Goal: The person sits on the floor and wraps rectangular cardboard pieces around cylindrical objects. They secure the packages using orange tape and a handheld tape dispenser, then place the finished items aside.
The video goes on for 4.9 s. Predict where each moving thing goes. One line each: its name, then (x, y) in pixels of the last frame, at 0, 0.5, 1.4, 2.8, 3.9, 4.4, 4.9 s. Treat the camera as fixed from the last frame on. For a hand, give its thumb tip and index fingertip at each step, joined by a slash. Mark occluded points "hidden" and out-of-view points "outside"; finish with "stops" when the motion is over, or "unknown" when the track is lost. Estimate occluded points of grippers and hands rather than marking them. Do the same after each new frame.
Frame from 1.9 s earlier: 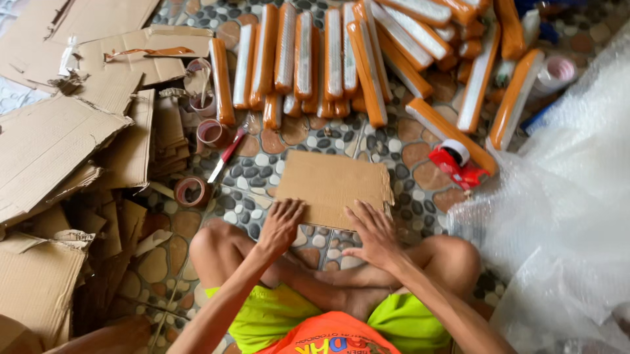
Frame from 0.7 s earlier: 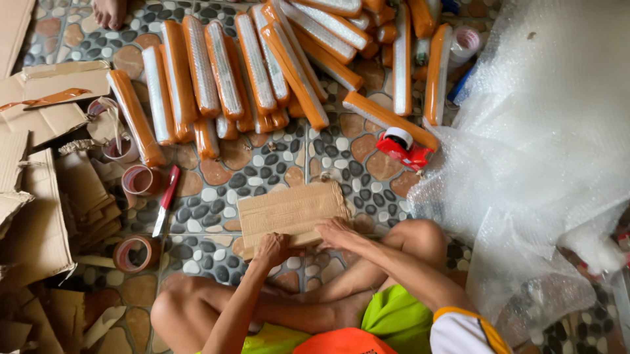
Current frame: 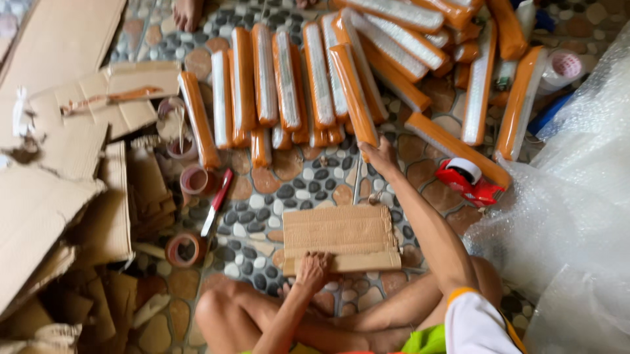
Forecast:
cardboard sheet wrapper: (340, 238) (335, 235) (336, 237) (329, 229) (331, 247) (337, 245) (337, 242)
orange and white bubble-wrapped cylinder: (353, 96) (336, 269) hidden hidden hidden hidden hidden
left hand: (348, 285)/(335, 253) (340, 283)/(339, 276) (341, 250)/(331, 233) (342, 255)/(338, 204) (342, 261)/(333, 234) (340, 248)/(332, 236) unknown
right hand: (359, 147)/(368, 144) (377, 276)/(368, 253) (347, 278)/(349, 245) (336, 255)/(343, 212) (356, 237)/(358, 224) (330, 221)/(336, 222) (207, 245)/(218, 251)

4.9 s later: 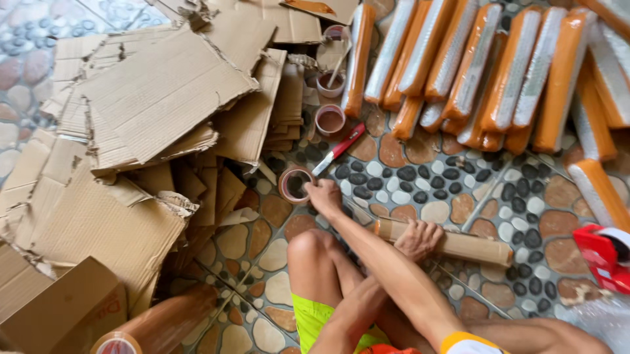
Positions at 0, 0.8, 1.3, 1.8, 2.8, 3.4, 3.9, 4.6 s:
orange tape roll: (296, 185) (445, 270) (440, 271) stops
right hand: (310, 186)/(315, 196) (431, 274)/(445, 276) (438, 251)/(434, 258) (440, 253)/(439, 258) (439, 278)/(447, 253) (440, 280)/(454, 259) (455, 274)/(458, 254) (445, 280)/(439, 262)

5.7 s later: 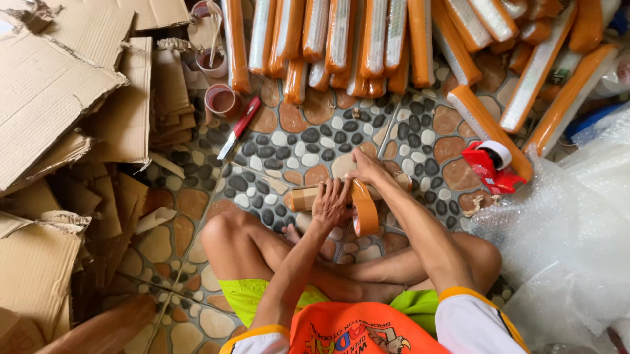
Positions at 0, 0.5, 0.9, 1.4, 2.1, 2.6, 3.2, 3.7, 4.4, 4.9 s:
cardboard sheet wrapper: (348, 193) (347, 186) (346, 179) (373, 206) (330, 184) (331, 193) (331, 183) (349, 189) (305, 175) (358, 176)
orange tape roll: (364, 209) (362, 197) (356, 186) (385, 217) (319, 216) (374, 216) (402, 214) (369, 193) (365, 210) (389, 193)
left hand: (362, 217)/(352, 178) (358, 208)/(347, 176) (341, 188)/(348, 157) (370, 213)/(376, 229) (346, 198)/(341, 178) (338, 192)/(334, 186) (389, 214)/(405, 188) (310, 145)/(323, 131) (326, 200)/(338, 174) (370, 177)/(364, 130)
right hand: (343, 182)/(349, 165) (355, 199)/(375, 194) (349, 199)/(355, 198) (371, 213)/(380, 219) (320, 208)/(318, 207) (367, 226)/(377, 222) (389, 208)/(392, 210) (353, 191)/(358, 194) (348, 207)/(366, 216) (381, 186)/(389, 195)

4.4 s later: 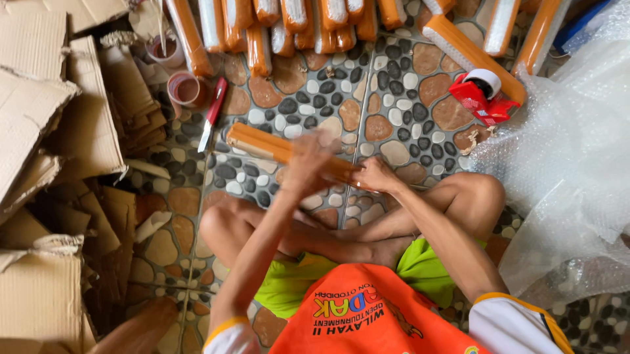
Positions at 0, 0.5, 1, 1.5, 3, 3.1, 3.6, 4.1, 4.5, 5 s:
cardboard sheet wrapper: (293, 154) (345, 143) (304, 151) (296, 163) (370, 152) (370, 152) (370, 152) (370, 152) (367, 149) (365, 140)
orange tape roll: (362, 178) (380, 154) (343, 155) (358, 177) (287, 182) (288, 181) (289, 177) (250, 182) (259, 170) (304, 178)
red utility knife: (212, 115) (212, 115) (212, 115) (212, 115) (212, 115) (217, 117) (345, 165) (314, 212) (329, 220) (329, 220)
left hand: (321, 176)/(327, 146) (357, 143)/(341, 94) (272, 121)/(245, 111) (270, 139)/(258, 134) (303, 162)/(302, 162) (304, 160)/(304, 162) (296, 148)/(299, 159) (271, 165)/(269, 161) (267, 164)/(261, 159) (322, 191)/(320, 179)
right hand: (344, 178)/(364, 183) (371, 149)/(380, 157) (328, 165)/(341, 161) (346, 182)/(366, 185) (228, 130)/(210, 122) (212, 127)/(202, 122) (336, 172)/(330, 149) (314, 204)/(312, 190) (313, 169)/(294, 159) (319, 178)/(320, 178)

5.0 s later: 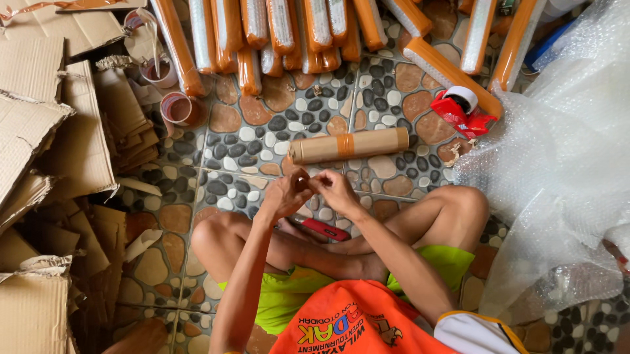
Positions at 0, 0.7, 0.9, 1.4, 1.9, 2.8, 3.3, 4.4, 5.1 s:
cardboard sheet wrapper: (348, 146) (348, 146) (348, 146) (351, 147) (317, 141) (300, 146) (284, 151) (370, 145) (372, 150)
orange tape roll: (292, 187) (244, 166) (255, 164) (262, 164) (291, 149) (363, 159) (349, 165) (300, 184) (277, 184)
left hand: (310, 198)/(308, 187) (261, 168)/(255, 162) (273, 168)/(268, 162) (288, 147)/(286, 150) (276, 137)/(272, 123) (255, 159)/(253, 122) (299, 157)/(309, 136) (316, 166)/(302, 161) (312, 173)/(291, 169)
right hand: (307, 186)/(309, 186) (430, 128)/(432, 133) (419, 134)/(421, 134) (417, 131)/(415, 131) (352, 148)/(351, 168) (350, 170)/(357, 166) (337, 169)/(352, 173) (337, 154)/(350, 136) (324, 196)/(332, 175)

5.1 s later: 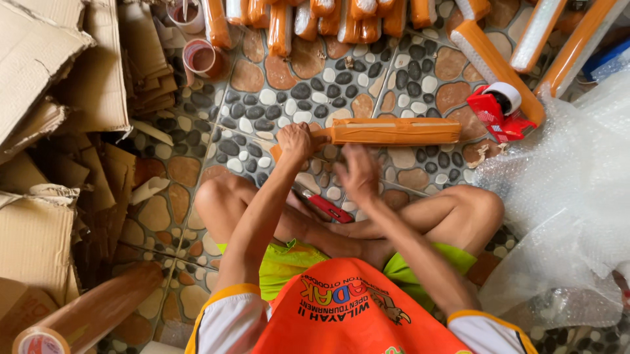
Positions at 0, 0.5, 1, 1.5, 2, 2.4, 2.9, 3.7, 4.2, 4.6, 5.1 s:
cardboard sheet wrapper: (395, 132) (395, 132) (395, 132) (395, 136) (394, 137) (372, 125) (179, 32) outside stops
orange tape roll: (287, 151) (298, 144) (280, 142) (270, 142) (273, 134) (275, 129) hidden hidden (211, 139) stops
red utility knife: (324, 206) (350, 173) (331, 195) stops
cardboard sheet with torn edge: (36, 59) (36, 59) (36, 59) (36, 59) (36, 59) (36, 59) (36, 59) (21, 93) (344, 119) (342, 128) (347, 129)
left hand: (325, 147)/(305, 139) (316, 133)/(303, 131) (278, 128)/(276, 126) (266, 126)/(261, 123) (273, 126)/(268, 123) (272, 121)/(267, 117) (285, 123)/(278, 122) (254, 109)/(255, 118) (242, 132)/(206, 118) (348, 185)/(351, 144) (344, 168)/(352, 126)
right hand: (333, 173)/(345, 153) (354, 191)/(351, 169) (320, 162)/(324, 146) (320, 154)/(330, 128) (405, 131)/(445, 134) (350, 147)/(382, 144) (153, 73)/(187, 41) (80, 54)/(64, 50) (401, 164)/(387, 147) (381, 166)/(381, 162) (393, 129)/(395, 104)

